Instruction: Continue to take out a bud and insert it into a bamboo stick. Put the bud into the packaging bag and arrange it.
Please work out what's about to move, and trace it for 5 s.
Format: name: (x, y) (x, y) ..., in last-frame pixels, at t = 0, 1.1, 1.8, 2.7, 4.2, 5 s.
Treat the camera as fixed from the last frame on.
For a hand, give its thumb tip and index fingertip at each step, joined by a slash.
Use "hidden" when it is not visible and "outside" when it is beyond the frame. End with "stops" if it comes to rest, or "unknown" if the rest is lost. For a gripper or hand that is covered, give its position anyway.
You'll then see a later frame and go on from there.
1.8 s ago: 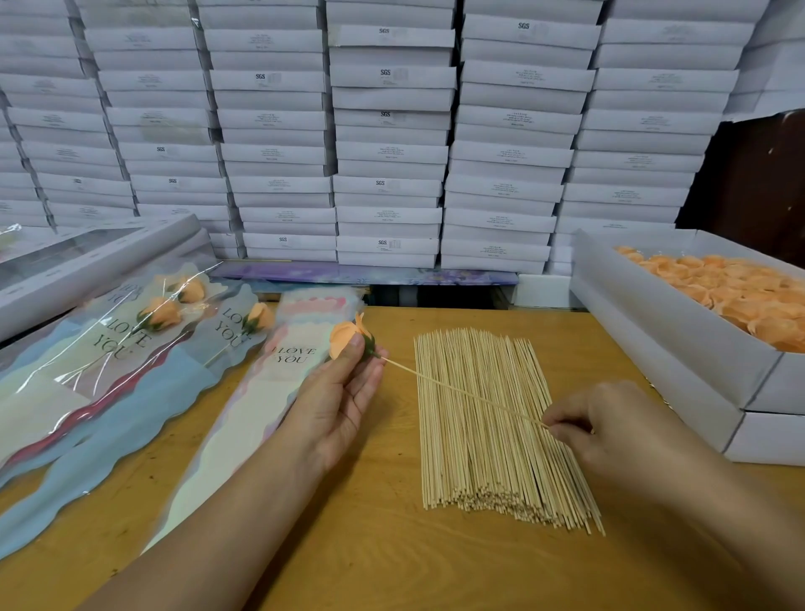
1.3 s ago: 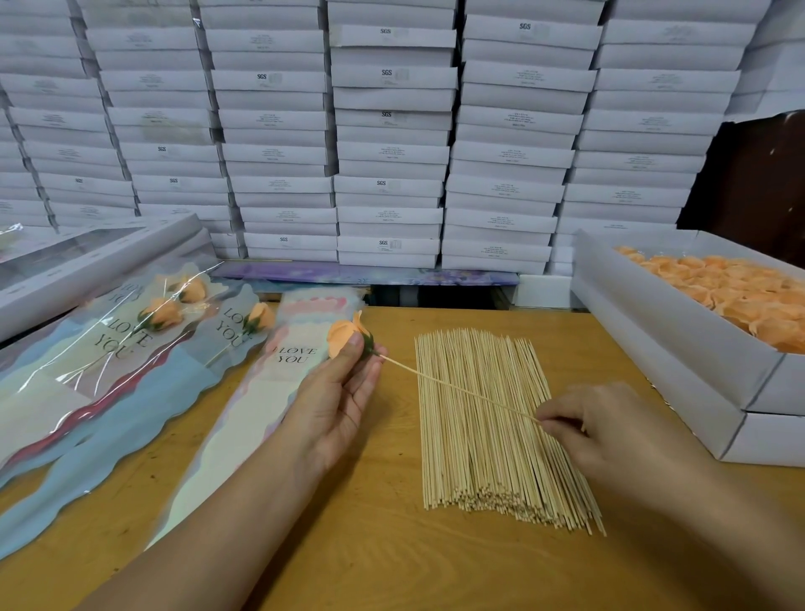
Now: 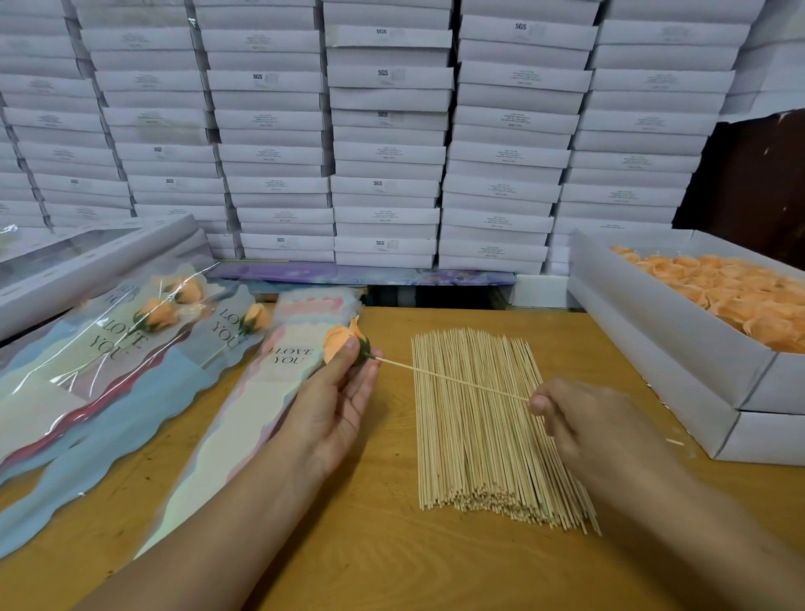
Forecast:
orange rose bud: (345, 343) (352, 332) (490, 221) (500, 211) (592, 240) (589, 218)
thin bamboo stick: (509, 394) (505, 455) (531, 385) (536, 384) (545, 396) (535, 383)
pale green LOVE YOU packaging bag: (241, 428) (241, 428) (241, 428) (228, 423) (530, 490) (488, 498)
left hand: (358, 344)/(369, 343) (366, 335)/(379, 339) (275, 367)/(248, 374) (243, 383)/(232, 389) (490, 438)/(484, 424) (476, 385)/(479, 394)
right hand: (531, 390)/(524, 403) (505, 465)/(509, 485) (535, 426)/(520, 412) (537, 416)/(522, 406) (536, 387)/(513, 392) (517, 397)/(507, 399)

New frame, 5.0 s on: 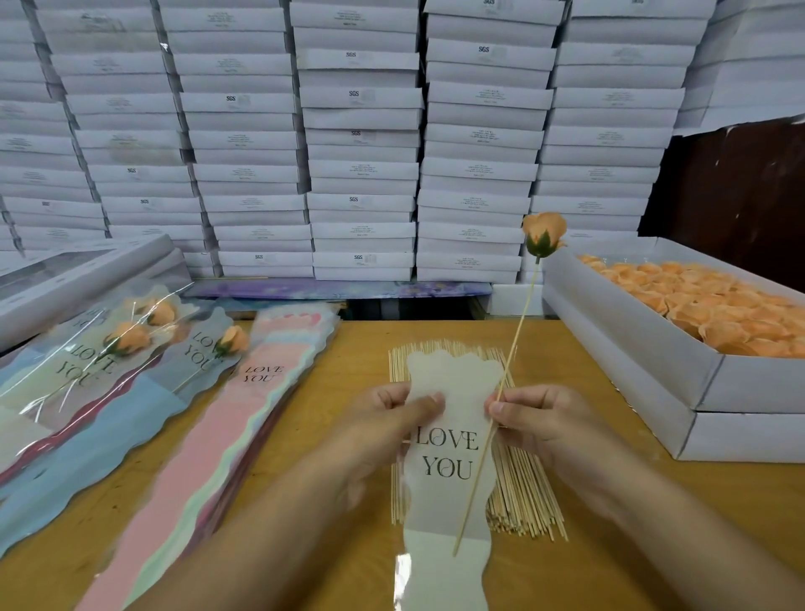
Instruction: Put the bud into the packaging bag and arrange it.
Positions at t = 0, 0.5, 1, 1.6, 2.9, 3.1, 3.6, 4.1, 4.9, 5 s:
orange rose bud: (543, 233) (532, 246) (533, 240) (511, 210) (479, 161) (475, 182) (469, 219) (506, 232) (489, 271) (478, 288)
thin bamboo stick: (501, 393) (494, 405) (505, 400) (514, 367) (465, 311) (460, 331) (468, 362) (468, 387) (465, 421) (459, 435)
pale green LOVE YOU packaging bag: (447, 510) (444, 519) (435, 519) (424, 521) (427, 522) (429, 519) (429, 542) (428, 535) (431, 548) (430, 545)
left hand: (445, 397)/(448, 405) (446, 431)/(449, 427) (439, 440)/(435, 437) (453, 448)/(439, 430) (448, 441)/(441, 428) (449, 437)/(444, 427) (465, 467)/(458, 453) (456, 454)/(451, 442) (460, 461)/(452, 453) (459, 458)/(459, 451)
right hand: (484, 408)/(475, 410) (479, 415)/(471, 415) (493, 408)/(486, 409) (505, 371)/(498, 368) (456, 320)/(455, 319) (446, 340)/(447, 338) (458, 318)/(453, 324) (477, 301)/(473, 303) (475, 303)/(472, 307) (466, 320)/(462, 325)

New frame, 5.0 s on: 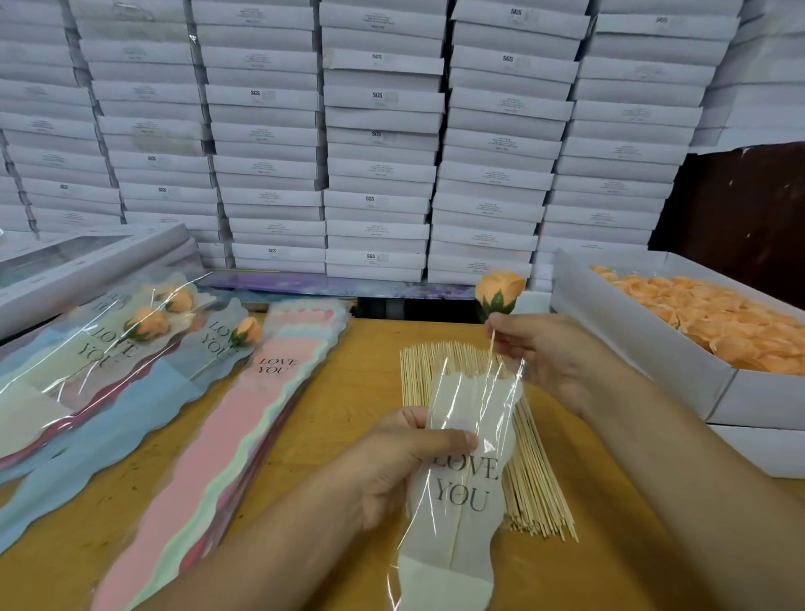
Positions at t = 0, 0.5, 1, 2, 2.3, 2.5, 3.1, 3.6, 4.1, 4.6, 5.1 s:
orange rose bud: (499, 292) (487, 328) (484, 348) (443, 394) (446, 401) (448, 410) (451, 425) (433, 413) (463, 382) (501, 361) (499, 344)
thin bamboo stick: (474, 435) (471, 463) (466, 481) (436, 515) (438, 523) (437, 530) (433, 543) (445, 531) (467, 481) (482, 435) (491, 412)
pale green LOVE YOU packaging bag: (452, 537) (454, 536) (450, 536) (430, 535) (431, 539) (427, 541) (422, 543) (441, 531) (461, 503) (460, 478) (469, 456)
left hand: (477, 455)/(476, 449) (483, 457)/(477, 446) (473, 455)/(479, 446) (458, 415)/(456, 416) (460, 420)/(448, 418) (459, 420)/(442, 412) (459, 426)/(447, 407) (440, 400)/(435, 400) (452, 393)/(457, 401) (481, 471)/(480, 458) (487, 477)/(488, 465)
right hand: (486, 322)/(481, 328) (492, 312)/(489, 323) (495, 314)/(478, 326) (441, 367)/(437, 350) (448, 352)/(438, 352) (450, 349)/(438, 353) (450, 347)/(435, 361) (448, 404)/(450, 401) (447, 438)/(438, 432) (481, 393)/(472, 397) (494, 403)/(485, 395)

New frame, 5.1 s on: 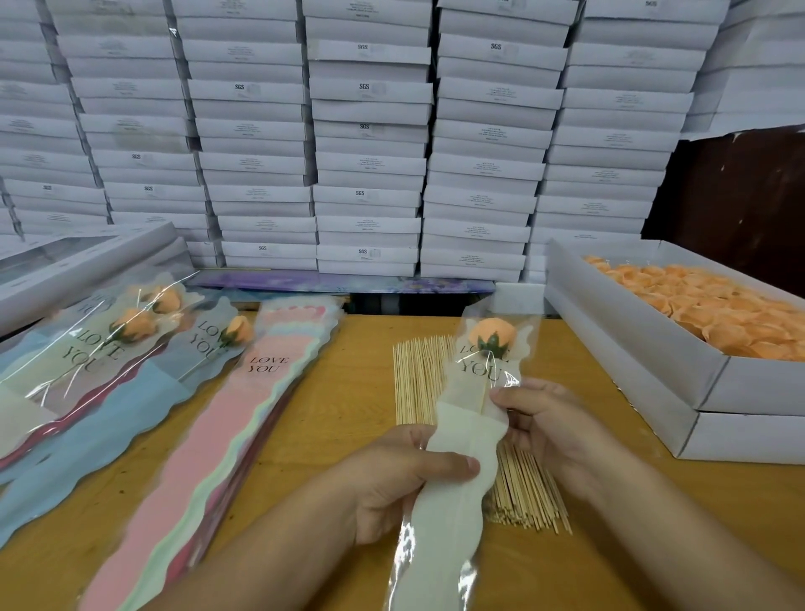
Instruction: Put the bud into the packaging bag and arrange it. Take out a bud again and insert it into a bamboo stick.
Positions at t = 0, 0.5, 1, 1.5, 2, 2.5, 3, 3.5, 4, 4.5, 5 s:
orange rose bud: (491, 336) (487, 332) (406, 246) (208, 276) (217, 324) (220, 322) (214, 325) (222, 326) stops
thin bamboo stick: (483, 406) (483, 387) hidden hidden hidden hidden hidden hidden hidden hidden hidden
pale green LOVE YOU packaging bag: (460, 451) (459, 449) (339, 381) (80, 404) (98, 419) (112, 408) stops
left hand: (478, 471)/(480, 459) (477, 468)/(477, 448) (360, 369)/(371, 352) (129, 377)/(114, 346) (136, 411)/(115, 385) (123, 408)/(107, 388) (128, 396)/(104, 416) (146, 391)/(93, 378) (286, 365)/(285, 348) (417, 423)/(418, 404) (410, 421)/(417, 404)
right hand: (486, 396)/(477, 389) (472, 404)/(470, 398) (507, 363)/(479, 371) (498, 373)/(478, 375) (498, 381)/(477, 380) (499, 383)/(480, 379) (498, 384)/(479, 379) (498, 385)/(478, 379) (499, 383)/(480, 378) (510, 377)/(491, 371) (647, 294)/(622, 269)

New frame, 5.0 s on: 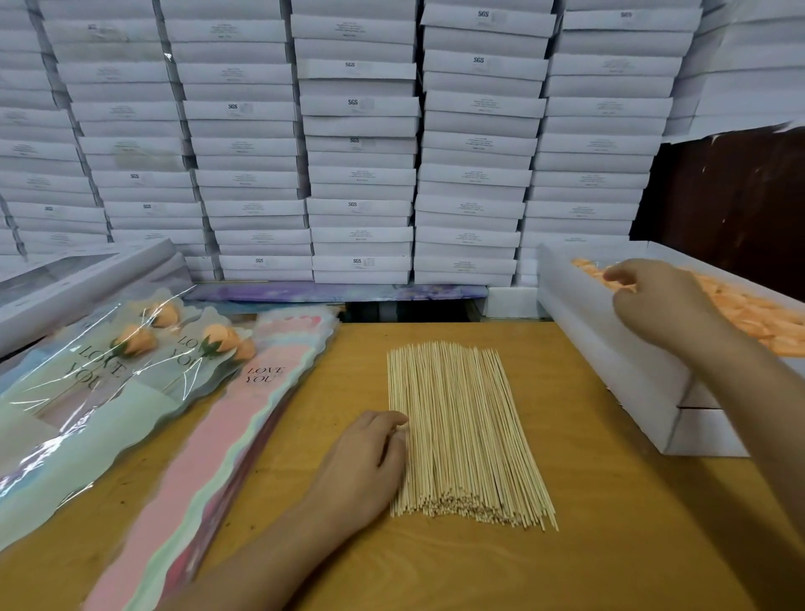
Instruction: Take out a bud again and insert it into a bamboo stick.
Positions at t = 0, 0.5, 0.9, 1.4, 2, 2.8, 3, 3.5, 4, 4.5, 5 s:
orange rose bud: hidden hidden hidden hidden hidden hidden hidden (638, 267) (517, 317) (418, 424) (370, 389)
left hand: (401, 425)/(408, 409) (401, 424)/(408, 410) (400, 426)/(409, 412) (399, 429)/(410, 411) (394, 435)/(410, 413) (396, 434)/(412, 412) (395, 435)/(413, 413) (397, 436)/(413, 416) (403, 430)/(407, 406) (426, 444)/(425, 417) (386, 403)/(390, 395)
right hand: (627, 295)/(604, 272) (640, 329)/(629, 305) (638, 327)/(625, 312) (636, 323)/(627, 313) (630, 317)/(659, 328) (621, 317)/(612, 309) (625, 315)/(613, 308) (647, 275)/(636, 261) (503, 323)/(498, 314) (411, 428)/(387, 409) (483, 391)/(485, 398)

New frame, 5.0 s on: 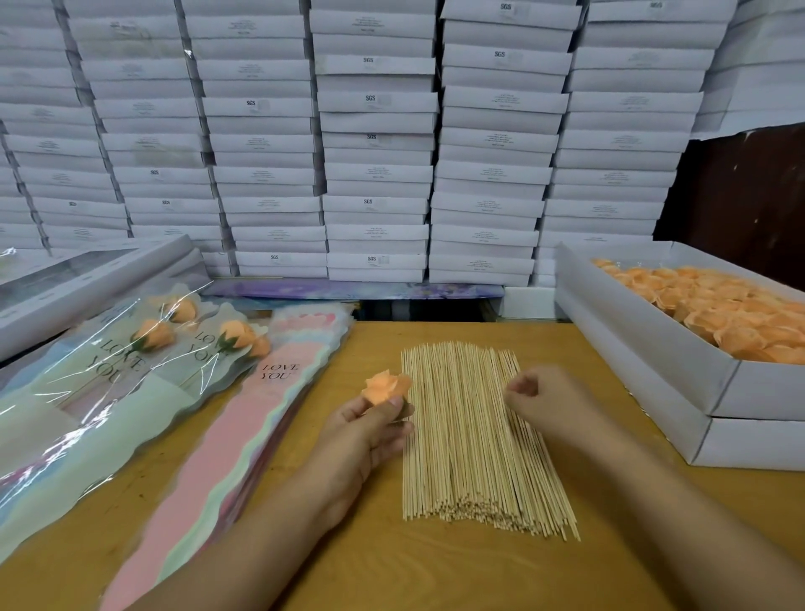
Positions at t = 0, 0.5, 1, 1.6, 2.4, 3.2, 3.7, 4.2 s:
orange rose bud: (386, 389) (383, 389) (384, 390) (371, 382) (342, 346) (346, 348) stops
thin bamboo stick: hidden hidden (525, 428) (507, 411) (510, 422) (500, 427) stops
left hand: (402, 404)/(406, 395) (397, 400)/(407, 392) (398, 401)/(406, 393) (388, 395)/(397, 387) (355, 352)/(367, 351) (359, 354)/(368, 347) stops
right hand: (501, 393)/(503, 401) (499, 419)/(525, 424) (514, 415)/(524, 429) (505, 417)/(502, 425) (518, 427)/(520, 440) (515, 436)/(514, 448) (510, 437)/(500, 442) (505, 433)/(495, 436)

